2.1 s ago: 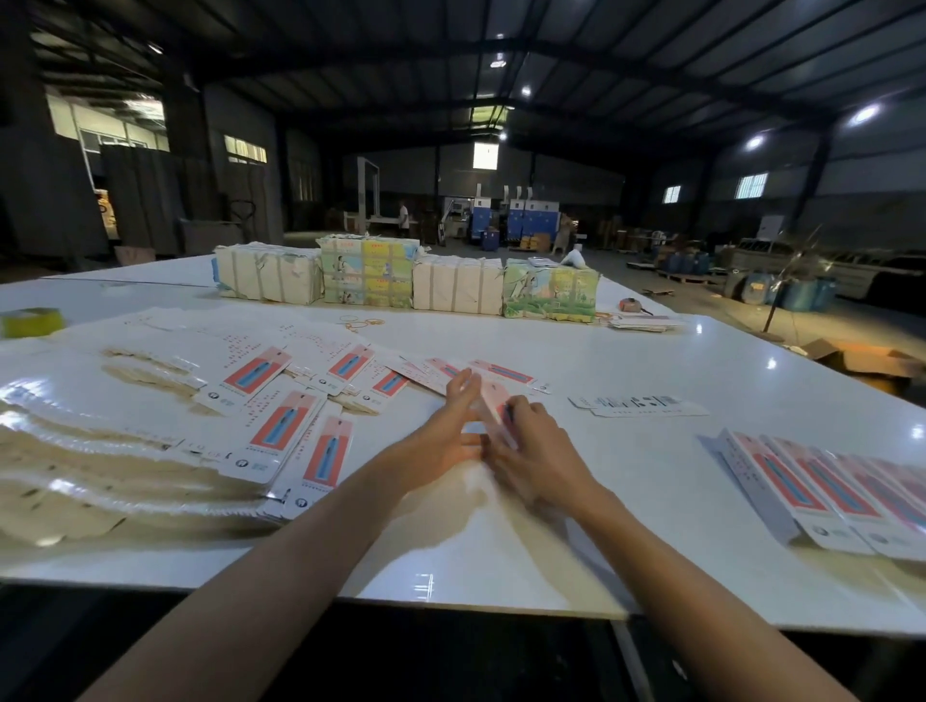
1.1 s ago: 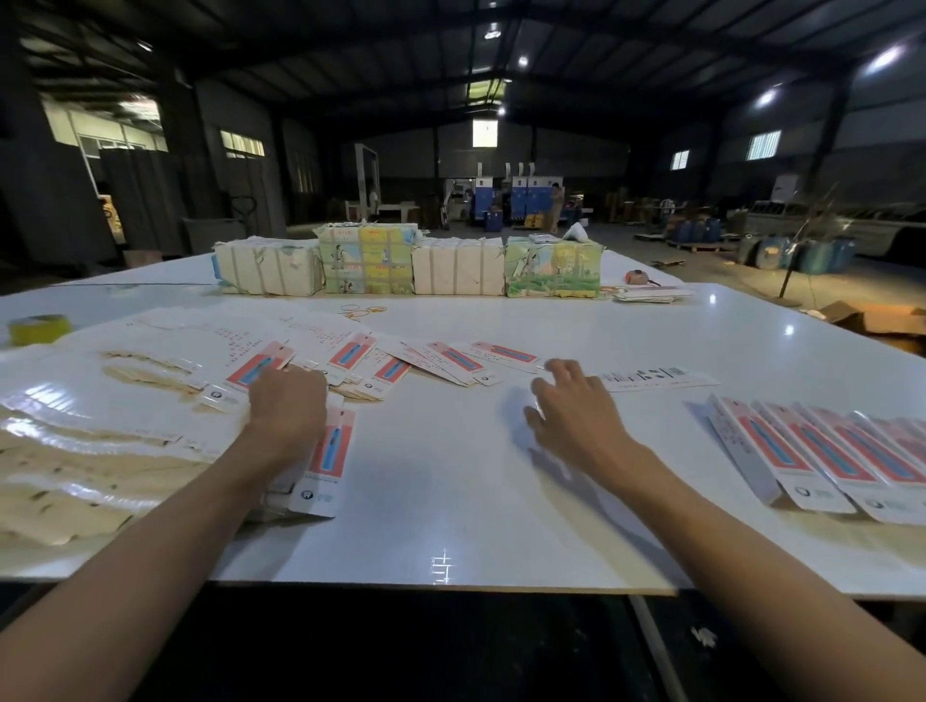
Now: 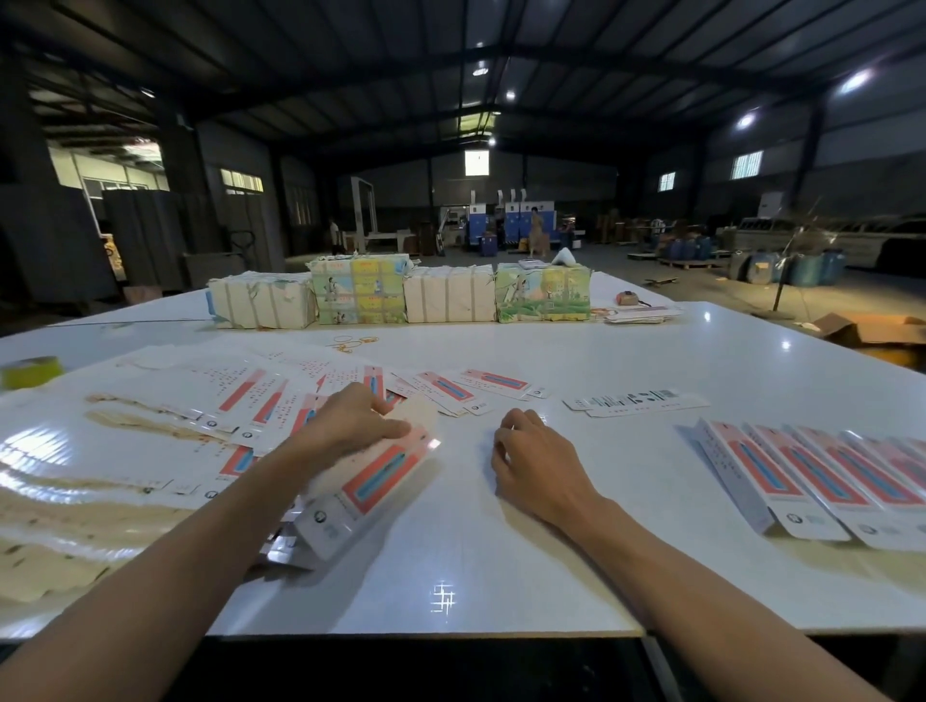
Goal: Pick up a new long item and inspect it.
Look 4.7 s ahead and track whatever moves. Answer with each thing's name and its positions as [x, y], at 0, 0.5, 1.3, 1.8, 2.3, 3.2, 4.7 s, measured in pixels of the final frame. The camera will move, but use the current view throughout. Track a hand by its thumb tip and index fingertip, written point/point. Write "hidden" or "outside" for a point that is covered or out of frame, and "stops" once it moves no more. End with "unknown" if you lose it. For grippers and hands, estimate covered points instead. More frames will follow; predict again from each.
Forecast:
long white and red toothbrush carton: [368, 479] [472, 459] [475, 478] [482, 462] [457, 421] [491, 463] [474, 473]
left hand: [405, 425]/[398, 427] [486, 398]/[488, 420] [481, 405]/[519, 444] [484, 399]/[524, 440] [460, 370]/[490, 403] [516, 437]/[486, 389] [522, 464]/[500, 390]
right hand: [503, 447]/[510, 459] [503, 407]/[504, 402] [487, 404]/[506, 428] [506, 388]/[497, 414] [492, 386]/[507, 355] [494, 415]/[496, 386] [520, 387]/[515, 390]

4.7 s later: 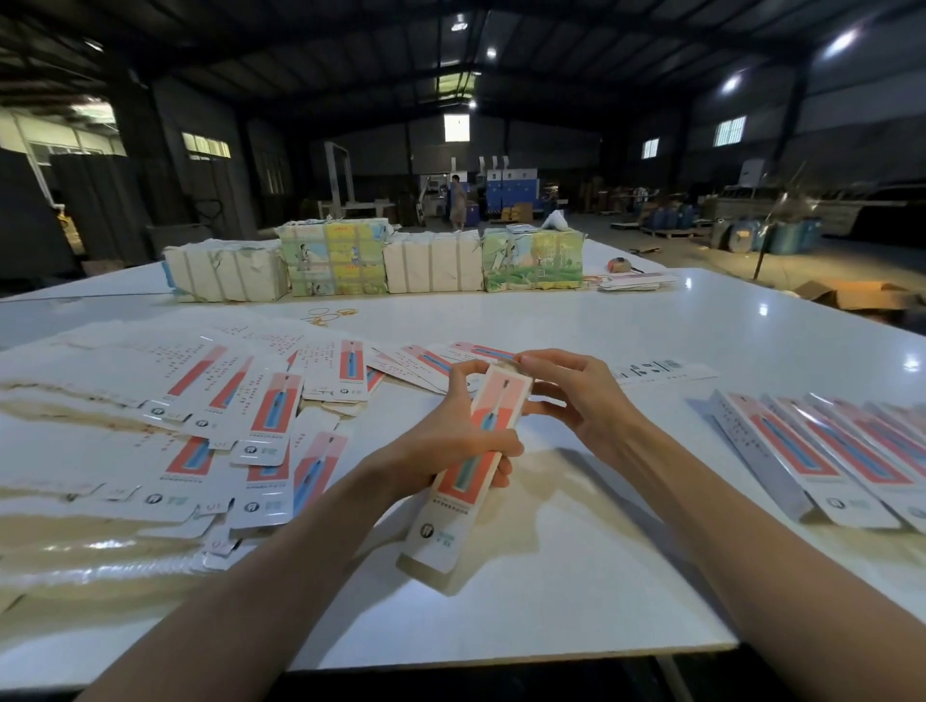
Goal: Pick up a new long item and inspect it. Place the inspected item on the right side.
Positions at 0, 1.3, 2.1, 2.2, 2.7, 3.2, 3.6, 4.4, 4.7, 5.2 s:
long white and red toothbrush carton: [472, 463] [467, 467] [469, 472] [471, 474] [468, 477] [487, 473] [494, 470] [462, 408] [545, 403] [787, 461]
left hand: [525, 449]/[498, 365] [522, 455]/[494, 356] [529, 462]/[513, 378] [530, 461]/[515, 371] [524, 443]/[502, 381] [489, 377]/[490, 379] [482, 377]/[486, 386] [441, 369]/[438, 367] [436, 371]/[422, 368] [299, 417]/[256, 361]
right hand: [520, 362]/[513, 365] [515, 377]/[507, 377] [528, 391]/[520, 394] [529, 394]/[519, 397] [519, 390]/[506, 385] [509, 387]/[498, 384] [503, 381]/[497, 386] [440, 428]/[468, 393] [534, 408]/[552, 389] [738, 438]/[743, 430]

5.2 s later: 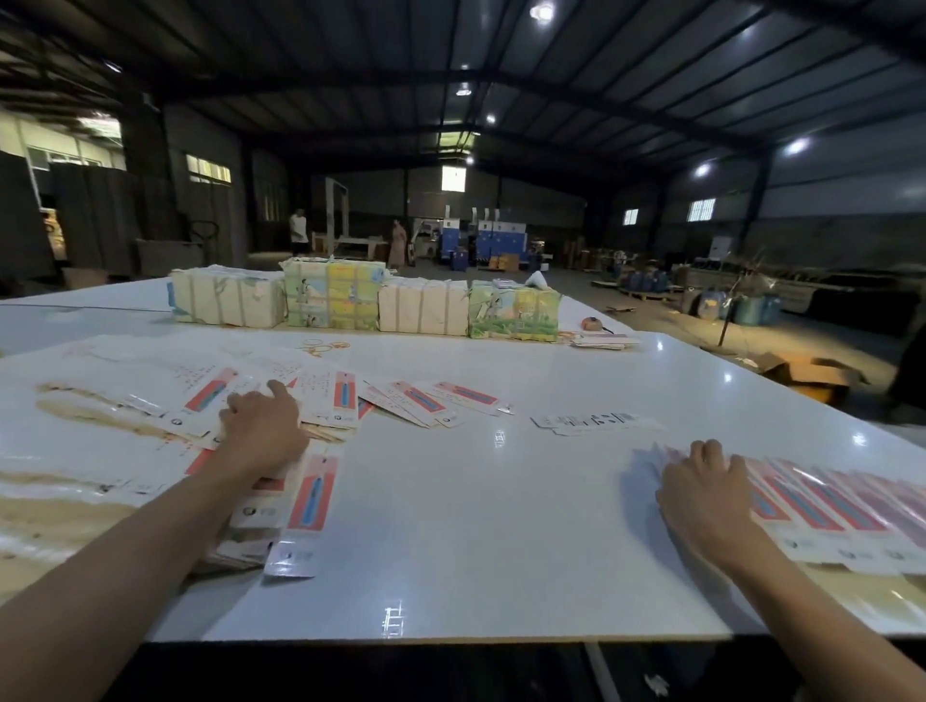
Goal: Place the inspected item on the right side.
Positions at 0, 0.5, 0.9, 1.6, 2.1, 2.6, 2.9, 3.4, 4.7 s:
long white and red toothbrush carton: [275, 439] [386, 409] [465, 437] [459, 454] [463, 471] [463, 455] [444, 425] [470, 448] [447, 484]
left hand: [298, 436]/[265, 384] [419, 414]/[364, 348] [465, 416]/[465, 415] [461, 410]/[480, 436] [465, 419]/[491, 458] [472, 416]/[494, 461] [443, 395]/[473, 424] [458, 395]/[442, 374] [500, 488]/[479, 401]
right hand: [670, 481]/[676, 475] [484, 412]/[490, 401] [479, 419]/[476, 420] [479, 415]/[489, 402] [488, 413]/[488, 435] [503, 388]/[489, 415] [496, 387]/[511, 366] [479, 407]/[492, 373] [500, 404]/[487, 401]

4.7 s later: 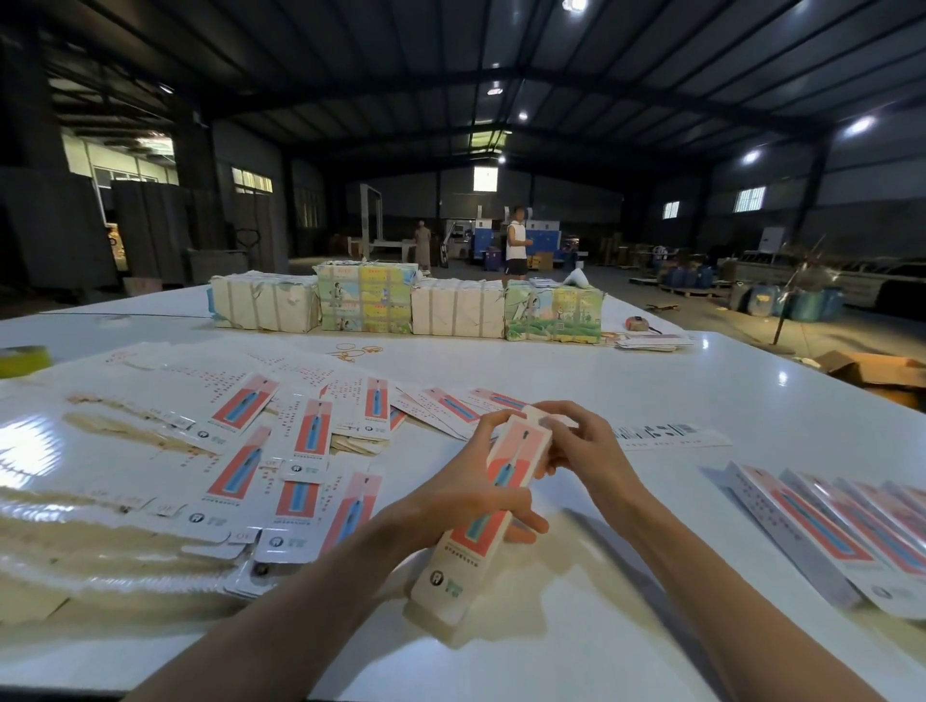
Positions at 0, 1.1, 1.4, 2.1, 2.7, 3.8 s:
long white and red toothbrush carton: [488, 511] [489, 517] [486, 505] [505, 477] [762, 527] [806, 526]
long white and red toothbrush carton: [310, 433] [310, 433] [310, 433] [310, 433] [306, 448] [342, 424]
left hand: [548, 517]/[522, 415] [540, 515]/[524, 416] [532, 491]/[506, 410] [481, 403]/[509, 414] [353, 462]/[328, 428] [354, 419]/[321, 364]
right hand: [545, 418]/[530, 414] [539, 430]/[524, 427] [523, 426]/[514, 412] [469, 475]/[497, 457] [734, 506]/[737, 487] [541, 482]/[536, 476]

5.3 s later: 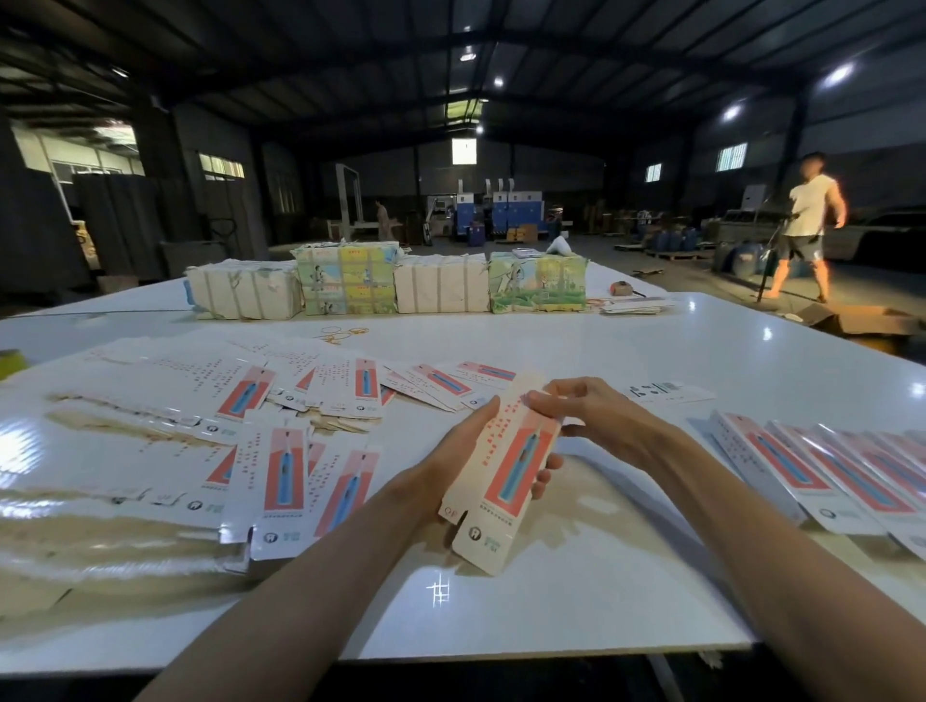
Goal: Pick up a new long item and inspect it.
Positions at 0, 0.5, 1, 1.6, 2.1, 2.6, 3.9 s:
long white and red toothbrush carton: [508, 468] [502, 453] [513, 439] [506, 472] [498, 485] [493, 485] [490, 478]
left hand: [505, 399]/[551, 437] [514, 400]/[536, 439] [497, 385]/[523, 398] [538, 438]/[503, 383] [545, 465]/[510, 400] [544, 468]/[514, 394] [539, 452]/[503, 382]
right hand: [525, 396]/[529, 420] [535, 375]/[521, 389] [523, 384]/[530, 352] [511, 402]/[511, 385] [534, 385]/[525, 392] [539, 384]/[527, 390] [522, 399]/[515, 395]

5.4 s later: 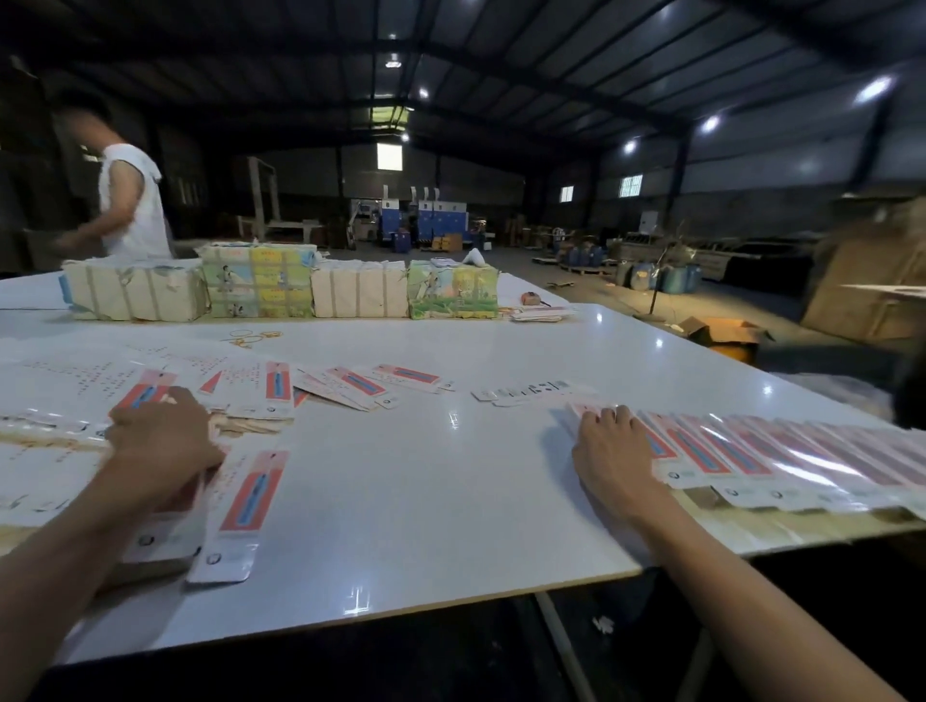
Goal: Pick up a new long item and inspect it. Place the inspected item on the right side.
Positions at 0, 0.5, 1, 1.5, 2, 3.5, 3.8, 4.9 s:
long white and red toothbrush carton: [171, 485] [325, 449] [405, 456] [382, 472] [384, 472] [399, 457] [397, 459] [399, 472]
left hand: [223, 455]/[172, 406] [363, 392]/[327, 359] [384, 377]/[414, 391] [380, 384]/[414, 420] [399, 379]/[424, 415] [433, 426]/[395, 376] [436, 432]/[403, 381] [441, 450]/[412, 385]
right hand: [597, 437]/[597, 427] [464, 389]/[469, 369] [418, 389]/[407, 377] [397, 409]/[413, 412] [408, 390]/[402, 411] [408, 389]/[406, 378] [431, 373]/[426, 378] [431, 388]/[423, 390]

